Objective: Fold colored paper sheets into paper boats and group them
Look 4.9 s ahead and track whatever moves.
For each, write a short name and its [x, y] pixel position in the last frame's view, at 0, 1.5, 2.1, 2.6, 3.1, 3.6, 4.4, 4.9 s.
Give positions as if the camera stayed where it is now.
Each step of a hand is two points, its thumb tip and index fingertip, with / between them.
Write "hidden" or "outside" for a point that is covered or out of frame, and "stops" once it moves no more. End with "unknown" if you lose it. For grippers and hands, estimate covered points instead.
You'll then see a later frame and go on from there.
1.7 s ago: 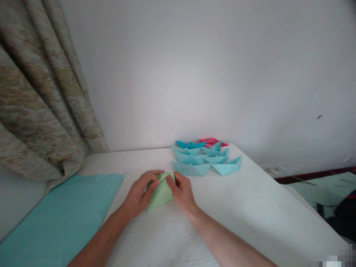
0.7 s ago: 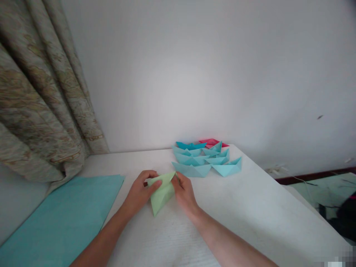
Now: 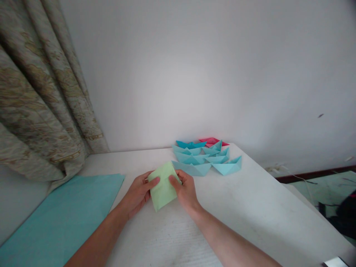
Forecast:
light green folded paper: [164, 185] [160, 170] [163, 185] [161, 200] [160, 205] [160, 209] [163, 203] [159, 210]
left hand: [161, 177]/[162, 170] [157, 174]/[161, 175] [160, 181]/[163, 179] [160, 186]/[164, 186] [161, 183]/[157, 192] [161, 182]/[156, 189] [163, 184]/[163, 193] [160, 179]/[155, 190]
right hand: [170, 176]/[168, 177] [172, 171]/[171, 177] [170, 175]/[169, 175] [160, 187]/[161, 178] [164, 183]/[165, 188] [162, 185]/[163, 189] [166, 179]/[166, 186] [161, 187]/[162, 192]

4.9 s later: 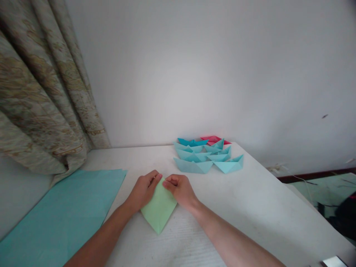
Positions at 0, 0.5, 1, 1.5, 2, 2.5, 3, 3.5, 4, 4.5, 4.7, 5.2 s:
light green folded paper: [160, 205] [157, 195] [157, 188] [155, 182] [158, 186] [158, 187] [156, 184] [157, 176] [159, 180] [157, 179] [160, 184] [160, 188]
left hand: [162, 175]/[157, 185] [155, 169]/[153, 178] [158, 171]/[156, 177] [155, 167]/[153, 173] [157, 169]/[158, 172] [158, 171]/[158, 173] [155, 168]/[155, 168] [156, 168]/[156, 171] [160, 174]/[160, 175] [158, 172]/[158, 173] [161, 177]/[161, 178] [162, 181]/[163, 182]
right hand: [162, 183]/[164, 188] [163, 181]/[166, 185] [163, 180]/[165, 181] [159, 187]/[159, 184] [161, 183]/[161, 179] [166, 175]/[166, 179] [168, 173]/[168, 180] [165, 177]/[166, 180] [163, 180]/[164, 180] [166, 176]/[167, 177] [167, 175]/[167, 176] [172, 169]/[172, 172]

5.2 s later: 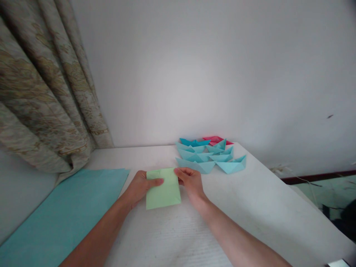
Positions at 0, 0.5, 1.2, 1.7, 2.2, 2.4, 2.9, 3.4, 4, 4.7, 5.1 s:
light green folded paper: [163, 188] [163, 191] [161, 191] [156, 179] [160, 172] [166, 172] [169, 179] [168, 179] [164, 174] [159, 165] [160, 178]
left hand: [165, 181]/[166, 182] [166, 179]/[167, 183] [165, 179]/[163, 187] [156, 168]/[153, 174] [159, 169]/[159, 171] [161, 172]/[164, 174] [167, 180]/[167, 186] [166, 181]/[166, 187] [162, 175]/[163, 179] [159, 169]/[160, 167] [158, 175]/[159, 172]
right hand: [175, 169]/[174, 171] [170, 173]/[173, 180] [172, 171]/[172, 176] [168, 176]/[169, 180] [176, 169]/[176, 174] [182, 165]/[181, 169] [170, 175]/[170, 174] [176, 169]/[175, 173] [178, 166]/[179, 178] [172, 172]/[172, 173] [178, 170]/[175, 173]

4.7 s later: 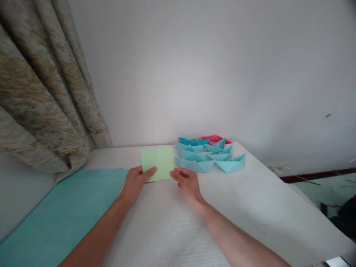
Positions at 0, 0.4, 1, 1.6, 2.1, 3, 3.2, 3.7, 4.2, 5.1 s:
light green folded paper: [158, 165] [159, 177] [162, 172] [163, 173] [165, 169] [164, 164] stops
left hand: [158, 169]/[159, 167] [157, 175]/[158, 172] [155, 166]/[157, 157] [159, 171]/[163, 171] [156, 166]/[162, 170] [165, 177]/[168, 173] [167, 177]/[168, 174] [165, 175]/[166, 171] [166, 175]/[166, 173] [170, 180]/[168, 192]
right hand: [171, 171]/[171, 172] [177, 170]/[174, 172] [174, 170]/[176, 163] [176, 171]/[174, 167] [177, 174]/[171, 171] [170, 172]/[170, 171] [169, 172]/[169, 173] [175, 168]/[174, 172] [177, 166]/[179, 176] [170, 173]/[173, 182]

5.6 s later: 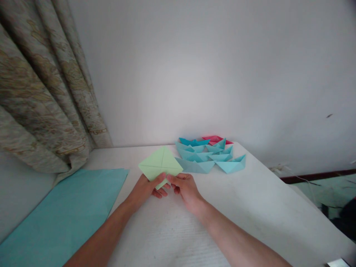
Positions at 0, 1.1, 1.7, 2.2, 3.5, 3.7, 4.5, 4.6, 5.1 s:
light green folded paper: [161, 166] [157, 168] [158, 169] [160, 169] [162, 168] [162, 169] [162, 172] [163, 173] [171, 164]
left hand: [167, 173]/[169, 180] [163, 170]/[163, 166] [166, 174]/[164, 169] [159, 167]/[160, 166] [151, 163]/[150, 166] [157, 166]/[158, 164] [164, 172]/[164, 166] [166, 174]/[166, 167] [171, 184]/[170, 187]
right hand: [168, 176]/[174, 186] [172, 171]/[177, 180] [167, 176]/[175, 184] [169, 175]/[175, 182] [170, 174]/[175, 181] [170, 174]/[175, 181] [171, 173]/[175, 181] [171, 172]/[177, 182] [179, 166]/[185, 175]

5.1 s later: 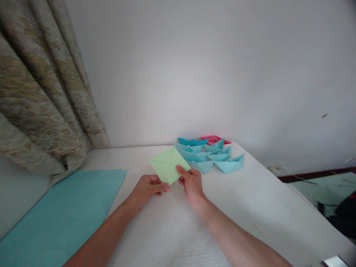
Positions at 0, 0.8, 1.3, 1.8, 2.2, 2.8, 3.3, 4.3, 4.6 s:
light green folded paper: [170, 165] [166, 161] [161, 165] [158, 167] [159, 168] [157, 170] [157, 168] [169, 168] [166, 173]
left hand: [170, 185]/[169, 188] [167, 180]/[165, 185] [164, 175]/[166, 174] [163, 173]/[162, 164] [163, 174]/[161, 167] [159, 171]/[159, 167] [160, 171]/[161, 168] [156, 166]/[158, 168] [148, 161]/[162, 166]
right hand: [177, 166]/[183, 175] [172, 170]/[178, 180] [169, 172]/[174, 182] [168, 173]/[173, 183] [177, 166]/[179, 173] [172, 170]/[177, 179] [170, 174]/[170, 178] [172, 171]/[172, 168] [171, 173]/[169, 172]

